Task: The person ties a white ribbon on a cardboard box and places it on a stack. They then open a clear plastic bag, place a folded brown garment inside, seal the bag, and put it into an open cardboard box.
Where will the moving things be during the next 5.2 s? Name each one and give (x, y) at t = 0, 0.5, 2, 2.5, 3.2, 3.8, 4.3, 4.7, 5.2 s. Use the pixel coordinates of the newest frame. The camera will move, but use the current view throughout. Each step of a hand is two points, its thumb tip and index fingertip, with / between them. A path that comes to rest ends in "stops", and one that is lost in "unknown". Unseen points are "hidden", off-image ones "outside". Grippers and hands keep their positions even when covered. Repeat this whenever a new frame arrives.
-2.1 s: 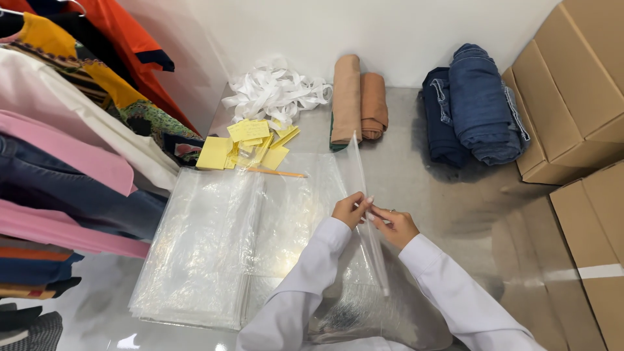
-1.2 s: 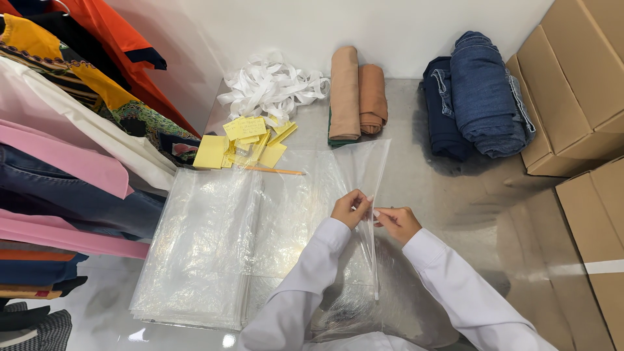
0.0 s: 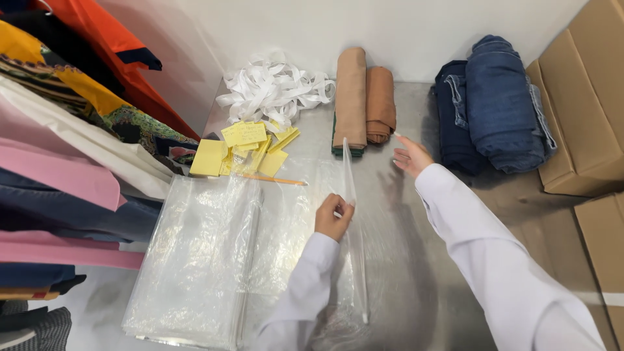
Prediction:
clear plastic zip bag: (293, 232) (296, 225) (320, 229) (315, 227) (327, 235) stops
rolled brown garment: (380, 104) (381, 105) (416, 208) (441, 236) (439, 229) (461, 235) (458, 234) (455, 226) (452, 234)
left hand: (352, 205)/(344, 212) (358, 205)/(346, 214) (384, 212)/(372, 220) (383, 217)/(372, 221) (422, 230)/(438, 217) (454, 246)/(464, 249) (451, 242)/(471, 236) (451, 231)/(467, 229) (439, 249)/(465, 246)
right hand: (395, 135)/(405, 143) (372, 118)/(389, 128) (407, 224)/(437, 190) (436, 236)/(446, 217) (438, 236)/(453, 208) (497, 210)/(498, 202) (468, 238)/(487, 211) (489, 220)/(499, 214) (490, 222)/(504, 214)

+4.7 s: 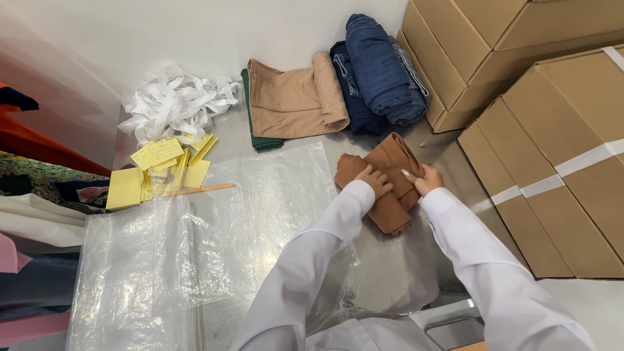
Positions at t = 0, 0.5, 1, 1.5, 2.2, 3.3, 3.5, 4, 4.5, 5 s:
clear plastic zip bag: (263, 224) (263, 224) (263, 224) (263, 224) (252, 231) (248, 271) (255, 285) (282, 306) (350, 318) outside
rolled brown garment: (378, 187) (378, 195) (375, 197) (365, 194) (367, 180) (351, 215) (351, 225) (372, 243) (336, 216) (302, 219)
left hand: (376, 193)/(388, 187) (370, 211)/(390, 201) (372, 222)/(380, 194) (341, 198)/(346, 169) (339, 206)/(326, 202) (322, 216)/(319, 222) (318, 225)/(318, 233) (329, 232)/(329, 238) (431, 249)/(425, 250) (475, 278)/(470, 288)
right hand: (400, 173)/(407, 166) (402, 175)/(410, 165) (399, 196)/(394, 178) (384, 219)/(373, 196) (365, 196)/(366, 164) (347, 214)/(345, 199) (335, 235)/(343, 210) (354, 266)/(353, 233) (341, 232)/(335, 218) (303, 222)/(302, 218)

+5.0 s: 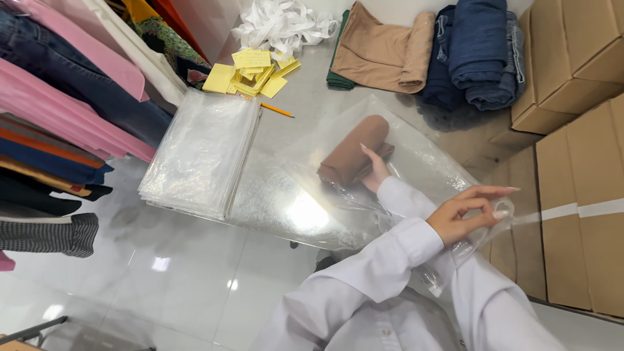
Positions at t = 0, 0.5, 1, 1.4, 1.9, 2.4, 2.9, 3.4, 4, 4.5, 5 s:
clear plastic zip bag: (390, 185) (398, 187) (405, 193) (404, 196) (391, 207) (377, 211) (377, 209) (383, 216) (375, 227) (360, 227) (350, 227)
rolled brown garment: (356, 152) (338, 138) (337, 142) (337, 142) (337, 142) (337, 142) (337, 142) (337, 142) (334, 146) (332, 144) (340, 147)
left hand: (501, 217)/(491, 227) (469, 207)/(465, 216) (465, 214)/(462, 221) (479, 231)/(473, 236) (454, 290)/(457, 283) (366, 275)/(345, 266) (376, 286)/(376, 306) (399, 295)/(398, 311) (324, 300)/(322, 310) (305, 255)/(295, 251) (284, 226)/(279, 229)
right hand: (359, 138)/(357, 142) (335, 128)/(354, 137) (455, 210)/(451, 198) (457, 241)/(465, 233) (466, 261)/(447, 255) (413, 279)/(412, 280) (386, 298)/(384, 316) (410, 291)/(400, 291) (477, 244)/(469, 251) (418, 221)/(423, 219) (404, 200)/(402, 204)

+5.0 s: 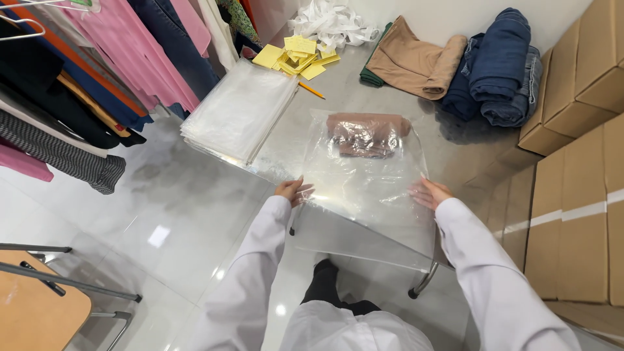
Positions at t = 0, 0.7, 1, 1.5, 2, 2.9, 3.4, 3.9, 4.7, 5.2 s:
clear plastic zip bag: (366, 187) (363, 168) (366, 131) (377, 77) (364, 137) (365, 156) (365, 145) (365, 133) stops
rolled brown garment: (367, 133) (366, 137) (372, 123) (383, 92) (364, 141) (367, 166) (370, 150) (372, 146) stops
left hand: (307, 173)/(300, 181) (311, 144)/(309, 149) (314, 93)/(310, 97) (324, 37)/(320, 41) (306, 135)/(303, 143) (315, 142)/(312, 144) (325, 113)/(324, 115) (339, 115)/(328, 100) (369, 134)/(361, 109) (364, 144)/(357, 115)
right hand: (419, 176)/(417, 182) (412, 162)/(413, 165) (436, 116)/(435, 118) (452, 65)/(454, 69) (428, 161)/(424, 171) (421, 150)/(421, 153) (409, 134)/(420, 132) (392, 128)/(414, 108) (366, 138)/(387, 112) (366, 143)/(386, 115)

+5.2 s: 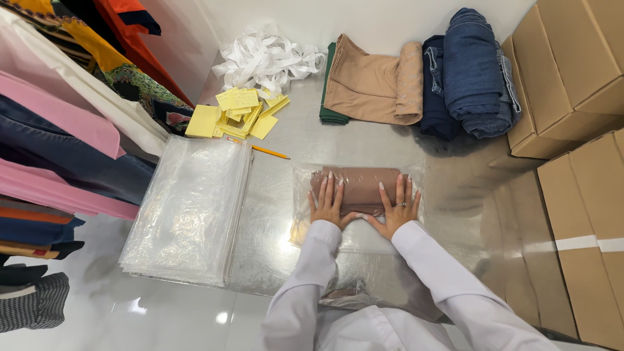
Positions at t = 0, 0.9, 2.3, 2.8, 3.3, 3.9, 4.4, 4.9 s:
clear plastic zip bag: (358, 207) (360, 210) (368, 209) (366, 209) (363, 206) (367, 210) (357, 208) (267, 206)
rolled brown garment: (359, 190) (359, 195) (367, 194) (368, 196) (372, 193) (369, 196) (356, 191) (261, 187)
left hand: (361, 216)/(342, 182) (291, 211)/(286, 204) (304, 190)/(301, 197) (299, 197)/(299, 197) (362, 180)/(352, 161) (308, 185)/(290, 178) (297, 181)/(292, 182) (197, 189)/(192, 184)
right hand: (364, 216)/(380, 183) (421, 202)/(422, 193) (429, 186)/(427, 190) (424, 187)/(427, 187) (386, 185)/(394, 170) (425, 190)/(438, 181) (407, 187)/(406, 189) (311, 177)/(311, 174)

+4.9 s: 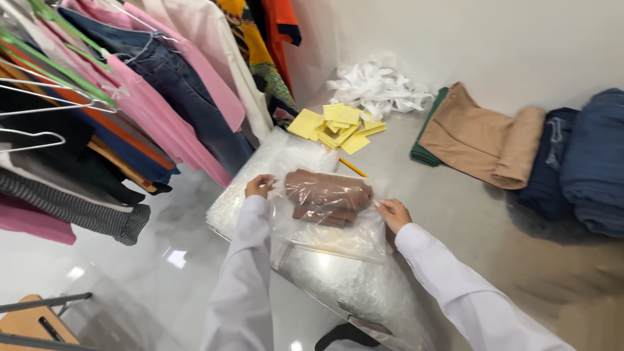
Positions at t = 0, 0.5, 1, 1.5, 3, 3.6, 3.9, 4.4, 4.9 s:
tan garment: (482, 138) (482, 138) (482, 129) (482, 118) (481, 112) (484, 110) (489, 112) (488, 122) (488, 122)
left hand: (275, 177)/(273, 172) (364, 160)/(364, 160) (452, 163)/(450, 161) (516, 168)/(495, 156) (481, 135)/(462, 144) (454, 157)/(448, 151) (453, 174)/(445, 168) (479, 164)/(476, 164) (560, 120)/(568, 125)
right hand: (376, 203)/(377, 201) (476, 189)/(483, 193) (495, 165)/(512, 178) (491, 183)/(511, 167) (491, 147)/(501, 149) (459, 151)/(479, 129) (463, 149)/(484, 136) (569, 194)/(579, 179) outside

